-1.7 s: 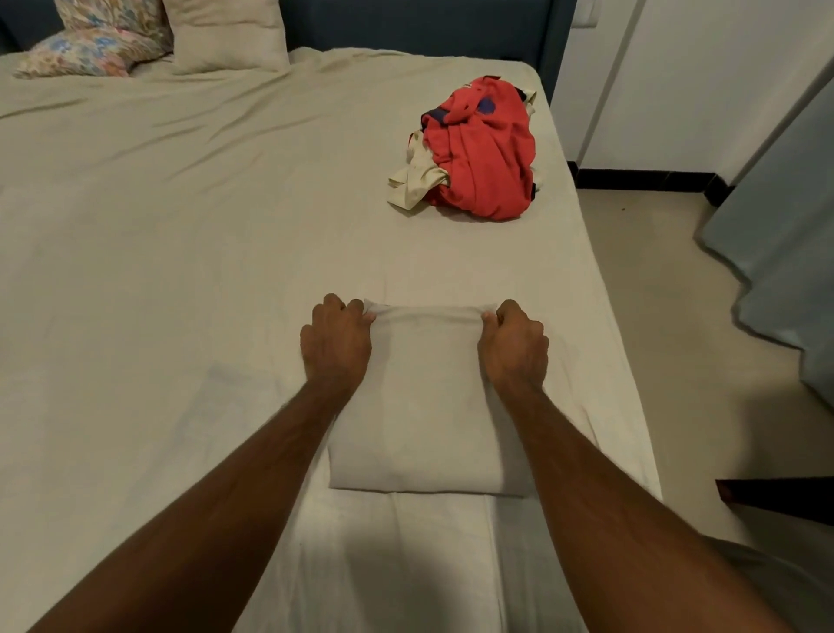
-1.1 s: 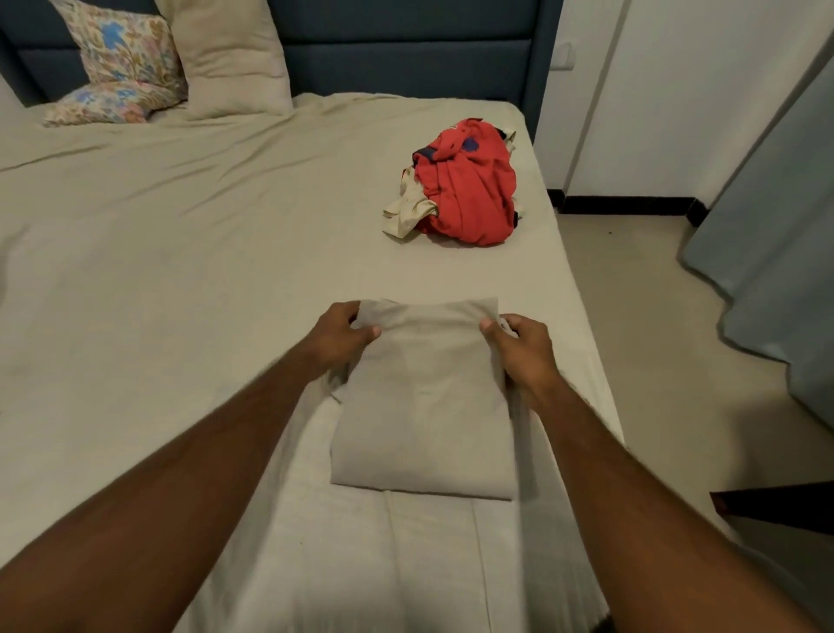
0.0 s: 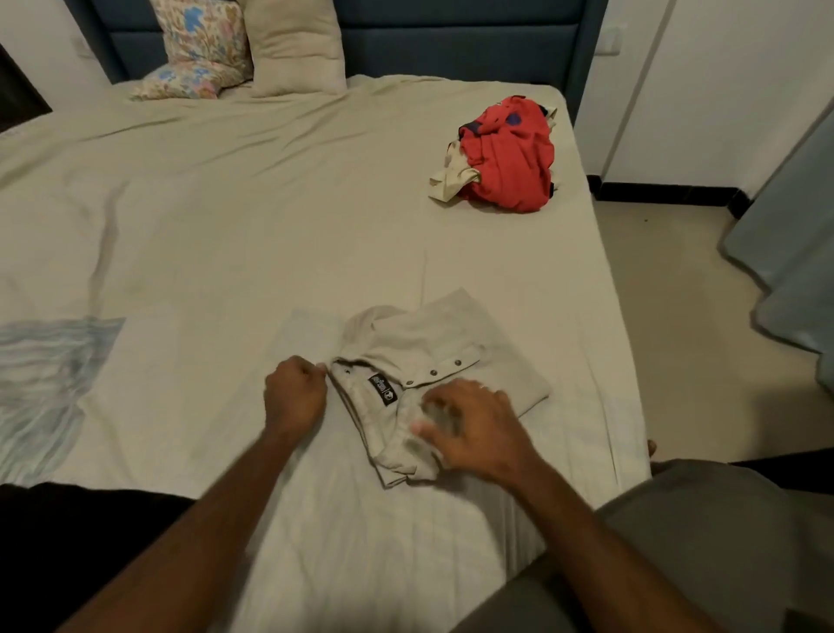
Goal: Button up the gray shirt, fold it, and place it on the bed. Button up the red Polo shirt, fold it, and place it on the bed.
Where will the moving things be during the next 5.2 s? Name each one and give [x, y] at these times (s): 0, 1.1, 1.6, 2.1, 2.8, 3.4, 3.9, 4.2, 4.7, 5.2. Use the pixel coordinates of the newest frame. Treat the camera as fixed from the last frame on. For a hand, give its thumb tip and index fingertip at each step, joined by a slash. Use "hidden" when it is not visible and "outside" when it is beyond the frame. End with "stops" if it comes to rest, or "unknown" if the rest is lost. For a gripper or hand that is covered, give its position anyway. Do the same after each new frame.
gray buttoned shirt: [427, 372] [299, 396] [286, 402] [210, 391] stops
red polo shirt: [509, 157] [509, 157] [509, 157] [509, 157] [509, 157] [506, 152] [489, 222] [479, 139] [465, 314] [488, 346]
left hand: [320, 364]/[318, 375] [201, 348]/[196, 353] [211, 330]/[201, 334] [421, 231]/[411, 240] [471, 192]/[464, 200] [466, 206]/[466, 215] [463, 258]/[470, 233] [461, 96]/[471, 55] [476, 314]/[462, 346] [498, 423]/[515, 376]
right hand: [418, 423]/[425, 400] [351, 383]/[345, 386] [329, 353]/[339, 365] [465, 235]/[470, 249] [515, 182]/[521, 194] [486, 226]/[486, 229] [491, 273]/[499, 277] [482, 176]/[506, 164] [488, 313]/[494, 322] [543, 333]/[565, 314]

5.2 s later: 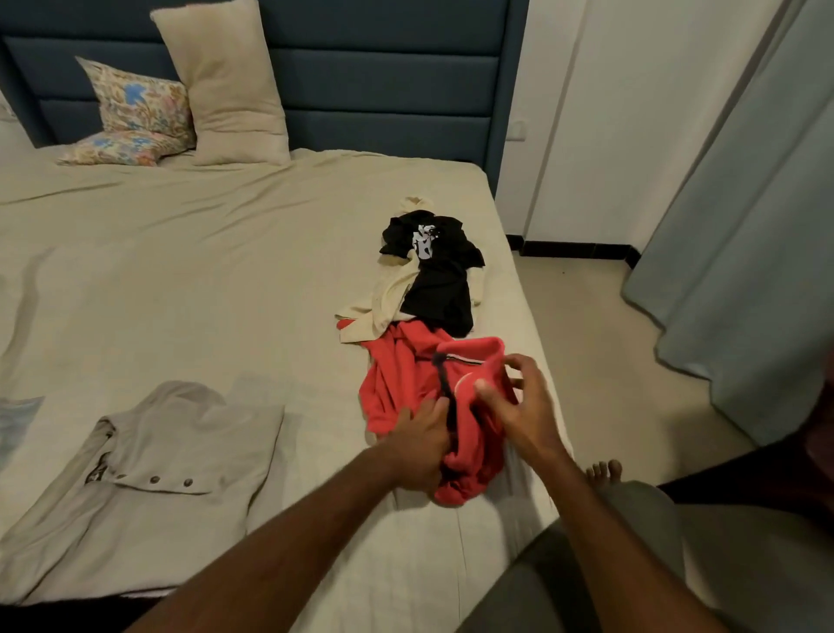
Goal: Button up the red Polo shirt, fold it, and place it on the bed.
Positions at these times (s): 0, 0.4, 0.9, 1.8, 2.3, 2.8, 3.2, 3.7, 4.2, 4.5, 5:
red polo shirt: [433, 398] [455, 445] [433, 444] [440, 438] [413, 488] [399, 482] [418, 464] [417, 475] [404, 478] [405, 481] [409, 470]
left hand: [447, 471]/[460, 424] [391, 372]/[401, 365] [434, 323]/[434, 324] [437, 411]/[429, 396] [397, 495]/[376, 495] [465, 469]/[430, 466] [454, 383]/[444, 389] [465, 447]/[440, 436] [456, 451]/[446, 455] [473, 441]/[470, 435] [483, 446]/[495, 450]
right hand: [478, 383]/[496, 364] [514, 435]/[510, 435] [431, 408]/[427, 371] [455, 417]/[456, 384] [522, 406]/[530, 372] [519, 452]/[550, 440] [553, 395]/[550, 393] [468, 545]/[508, 518] [518, 484]/[516, 461] [544, 455]/[532, 440] [503, 461]/[502, 460]

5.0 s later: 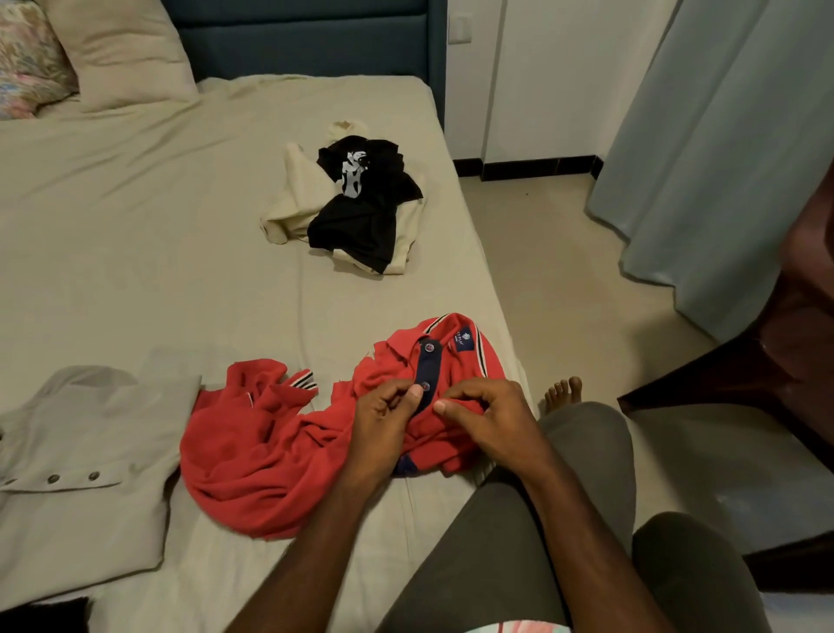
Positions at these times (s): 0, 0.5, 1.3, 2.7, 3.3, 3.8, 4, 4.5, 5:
left hand: [418, 390]/[430, 392] [420, 391]/[428, 392] [427, 395]/[435, 404] [434, 404]/[438, 408] [438, 405]/[442, 416] [430, 411]/[436, 423] [433, 416]/[433, 426] [435, 410]/[438, 419] [440, 423]/[431, 406]
right hand: [438, 403]/[437, 402] [443, 410]/[437, 404] [448, 400]/[446, 394] [444, 400]/[439, 415] [447, 396]/[460, 381] [434, 418]/[447, 419] [437, 424]/[448, 424] [442, 428]/[453, 427] [489, 399]/[485, 389]

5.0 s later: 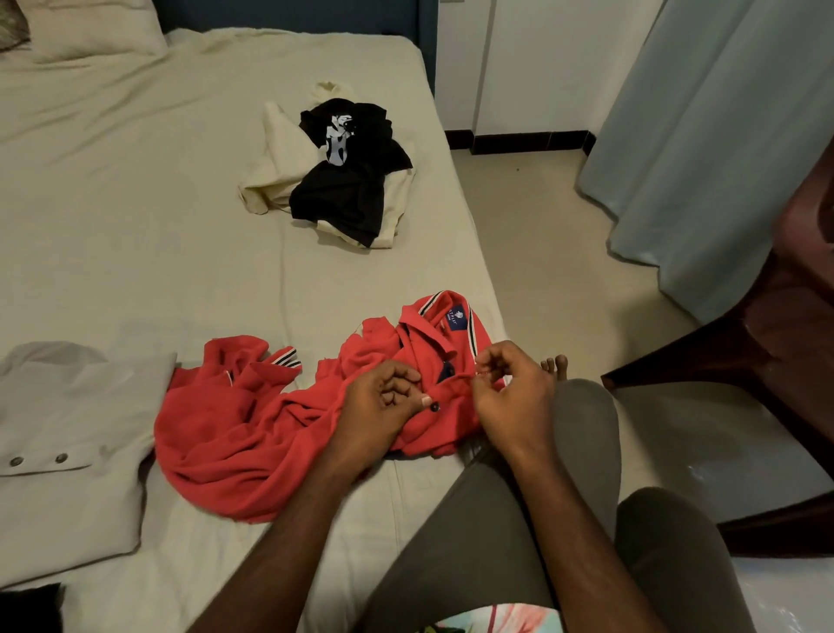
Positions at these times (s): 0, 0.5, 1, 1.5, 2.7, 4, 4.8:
left hand: [429, 403]/[420, 385] [445, 359]/[452, 360] [418, 375]/[427, 365] [416, 373]/[429, 363] [421, 385]/[430, 374] [419, 386]/[423, 390] [409, 398]/[418, 394]
right hand: [479, 378]/[476, 368] [450, 382]/[447, 380] [461, 385]/[448, 380] [448, 381]/[433, 377] [437, 390]/[439, 380] [451, 366]/[434, 377] [428, 390]/[425, 387]

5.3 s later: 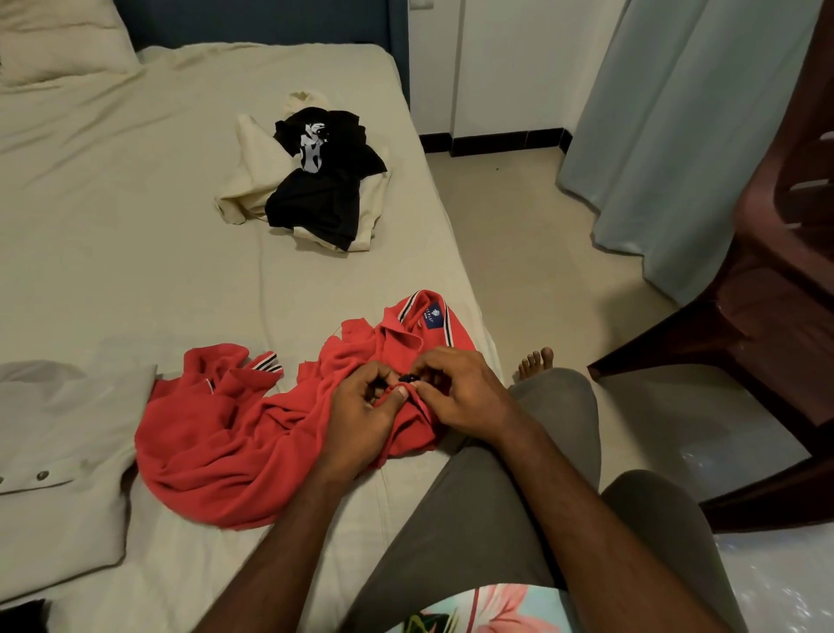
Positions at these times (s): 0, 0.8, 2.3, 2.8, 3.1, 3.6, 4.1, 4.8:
red polo shirt: [300, 415] [300, 415] [298, 415] [300, 415] [300, 414] [302, 416] [326, 417] [332, 418]
left hand: [404, 389]/[398, 387] [404, 379]/[407, 378] [408, 386]/[403, 369] [402, 379]/[401, 372] [403, 383]/[397, 370] [396, 382]/[396, 365] [391, 315]/[415, 320] [408, 312]/[411, 310]
right hand: [416, 383]/[413, 376] [413, 380]/[408, 378] [418, 379]/[420, 369] [414, 378]/[413, 371] [404, 386]/[417, 381] [471, 360]/[453, 349] [412, 363]/[429, 358] [425, 329]/[417, 346]

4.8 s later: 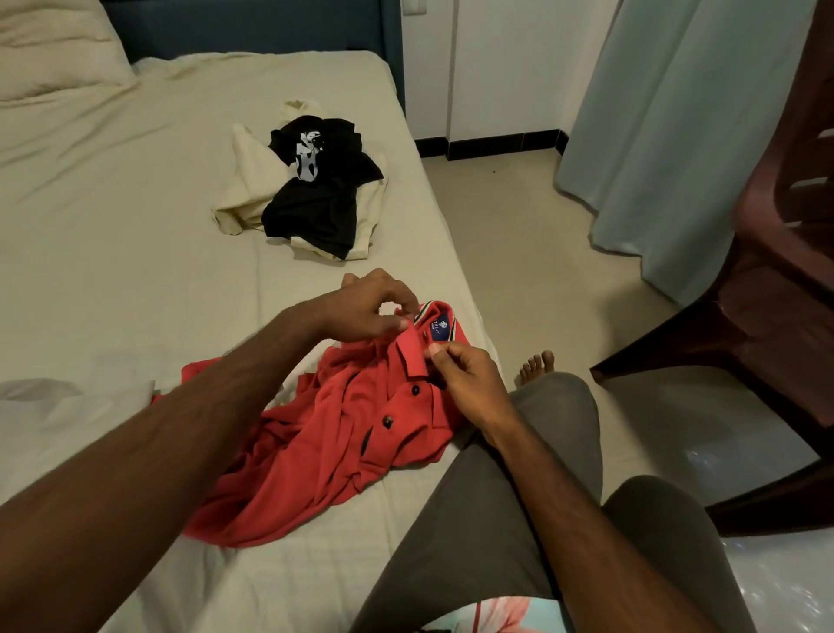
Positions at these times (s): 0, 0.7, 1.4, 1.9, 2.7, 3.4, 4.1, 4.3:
red polo shirt: [332, 431] [335, 430] [310, 429] [292, 434] [306, 353] [311, 407] [308, 418] [313, 418]
left hand: [407, 322]/[410, 319] [412, 336]/[407, 332] [475, 425]/[458, 357] [379, 393]/[412, 387] [255, 164]/[264, 148] [311, 289]/[308, 297] [291, 306]/[277, 328] [304, 337]/[314, 342]
right hand: [425, 339]/[417, 356] [425, 353]/[425, 363] [491, 371]/[464, 363] [468, 343]/[436, 348] [448, 183]/[432, 206] [425, 238]/[427, 259] [466, 310]/[468, 311] [481, 298]/[481, 302]

